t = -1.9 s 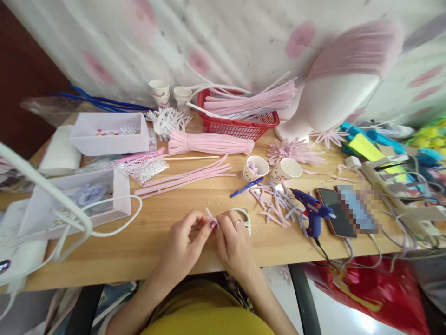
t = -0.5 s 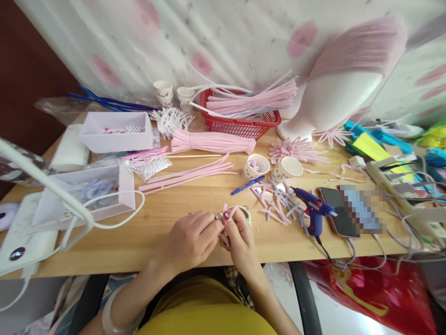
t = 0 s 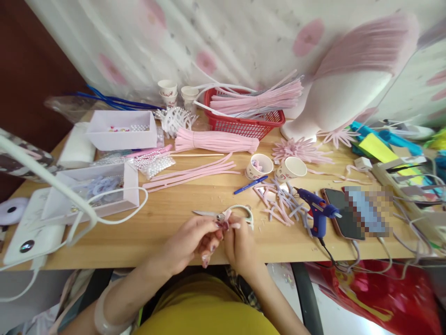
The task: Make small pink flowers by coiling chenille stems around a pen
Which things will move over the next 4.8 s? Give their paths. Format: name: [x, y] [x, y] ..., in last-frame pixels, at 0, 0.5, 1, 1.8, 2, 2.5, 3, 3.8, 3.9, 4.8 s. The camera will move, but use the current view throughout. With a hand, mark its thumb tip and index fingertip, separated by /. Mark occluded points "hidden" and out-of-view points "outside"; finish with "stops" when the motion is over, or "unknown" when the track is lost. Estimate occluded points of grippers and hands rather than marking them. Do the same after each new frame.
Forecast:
small pink chenille flower: [224, 220] [219, 222] [217, 227] [224, 216] [221, 216] [219, 217] [221, 216] hidden hidden [231, 221]
left hand: [218, 222]/[216, 238] [213, 219]/[212, 232] [215, 224]/[211, 239] [221, 226]/[220, 223] [213, 221]/[219, 222] [212, 222]/[216, 224] [222, 228]/[222, 231] [224, 224]/[223, 233] [225, 225]/[225, 231] [225, 229]/[229, 228]
right hand: [225, 225]/[222, 230] [223, 215]/[217, 228] [220, 233]/[214, 244] [227, 227]/[222, 226] [224, 228]/[218, 228] [222, 231]/[219, 235] [225, 216]/[221, 228] [230, 215]/[226, 227] [231, 215]/[227, 228] [234, 218]/[230, 227]

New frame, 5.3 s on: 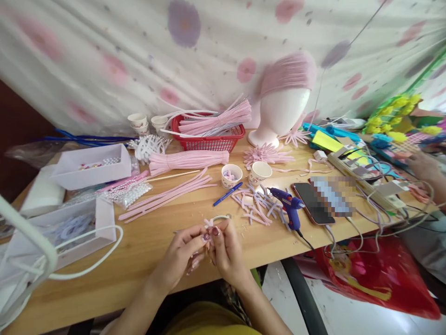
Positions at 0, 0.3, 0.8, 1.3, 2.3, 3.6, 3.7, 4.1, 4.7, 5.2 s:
small pink chenille flower: [210, 229] [208, 230] [204, 228] [204, 224] [195, 231] [196, 228] [198, 226] [200, 234] [204, 229] [211, 228]
left hand: [209, 233]/[207, 248] [205, 228]/[207, 241] [201, 224]/[204, 237] [191, 234]/[203, 228] [186, 238]/[197, 233] [189, 230]/[198, 229] [190, 230]/[200, 228] [196, 228]/[203, 230] [194, 239]/[206, 233] [209, 233]/[212, 231]
right hand: [214, 230]/[212, 240] [214, 223]/[208, 235] [211, 226]/[204, 225] [205, 234]/[203, 219] [198, 241]/[190, 223] [198, 235]/[193, 227] [200, 234]/[196, 221] [201, 241]/[197, 221] [206, 237]/[202, 219] [215, 243]/[206, 219]

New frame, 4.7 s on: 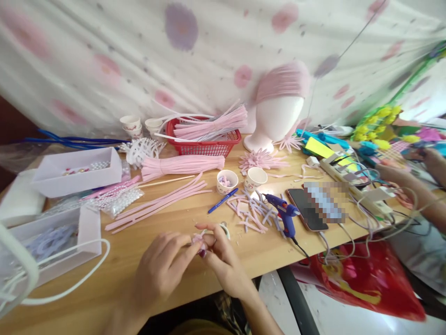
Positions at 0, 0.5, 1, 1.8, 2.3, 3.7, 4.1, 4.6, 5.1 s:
small pink chenille flower: [199, 240] [206, 238] [212, 242] [214, 238] [209, 234] [193, 228] [193, 236] [191, 241] [184, 253]
left hand: [188, 251]/[201, 245] [203, 245]/[207, 242] [210, 244]/[211, 247] [210, 240]/[216, 238] [202, 242]/[209, 238] [191, 245]/[195, 244] [191, 235]/[194, 246] [189, 235]/[190, 252] [185, 245]/[185, 263]
right hand: [200, 248]/[197, 229] [209, 254]/[200, 228] [216, 257]/[205, 230] [214, 229]/[210, 236] [208, 226]/[207, 236] [196, 227]/[193, 239] [200, 228]/[196, 241] [196, 235]/[202, 237] [193, 250]/[204, 258]

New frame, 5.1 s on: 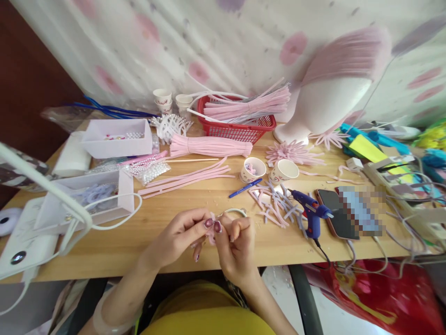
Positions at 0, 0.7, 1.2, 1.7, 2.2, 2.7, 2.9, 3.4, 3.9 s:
small pink chenille flower: [212, 229] [208, 228] [209, 233] [210, 226] [210, 230] [210, 231] [216, 211] [212, 218] [209, 231]
left hand: [215, 222]/[212, 239] [206, 226]/[205, 239] [209, 223]/[207, 240] [206, 216]/[208, 231] [207, 222]/[208, 235] [210, 223]/[203, 238] [207, 211]/[208, 228] [213, 222]/[209, 233] [211, 237]/[210, 245]
right hand: [220, 228]/[230, 238] [216, 237]/[225, 232] [218, 224]/[223, 219] [218, 236]/[220, 213] [218, 240]/[220, 217] [213, 234]/[219, 224] [221, 221]/[225, 216] [216, 229]/[225, 227] [217, 232]/[228, 224]

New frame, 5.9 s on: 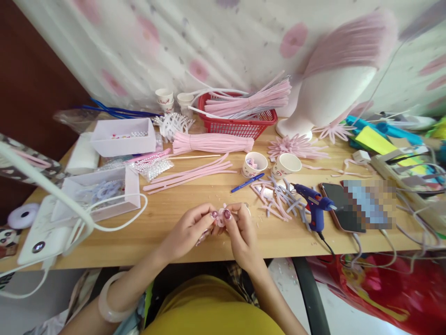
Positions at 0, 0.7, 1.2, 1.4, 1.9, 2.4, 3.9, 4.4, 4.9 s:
small pink chenille flower: [221, 218] [221, 208] [223, 212] [225, 213] [224, 220] [220, 214] [212, 231] [208, 220] [213, 226]
left hand: [219, 211]/[215, 226] [214, 204]/[217, 209] [214, 216]/[219, 212] [219, 221]/[216, 224] [224, 219]/[216, 235] [218, 211]/[217, 228] [213, 219]/[213, 239] [203, 216]/[200, 233] [212, 217]/[206, 235]
right hand: [227, 213]/[224, 218] [224, 204]/[220, 211] [225, 207]/[228, 218] [227, 211]/[228, 222] [226, 218]/[225, 227] [225, 208]/[223, 218] [216, 212]/[215, 206] [218, 216]/[223, 208] [219, 215]/[226, 211]

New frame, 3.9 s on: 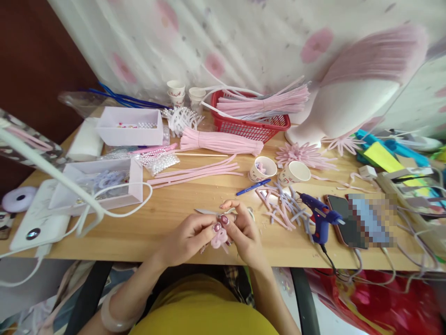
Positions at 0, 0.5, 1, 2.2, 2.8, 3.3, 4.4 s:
small pink chenille flower: [219, 236] [216, 224] [220, 231] [222, 230] [224, 214] [224, 219] [220, 213]
left hand: [221, 224]/[218, 245] [209, 219]/[205, 237] [220, 221]/[211, 239] [220, 224]/[218, 230] [222, 216]/[222, 221] [222, 213]/[222, 227] [211, 205]/[214, 219]
right hand: [225, 217]/[222, 210] [227, 221]/[233, 214] [227, 220]/[235, 216] [230, 217]/[233, 212] [229, 213]/[224, 229] [229, 213]/[223, 231] [230, 208]/[221, 229]

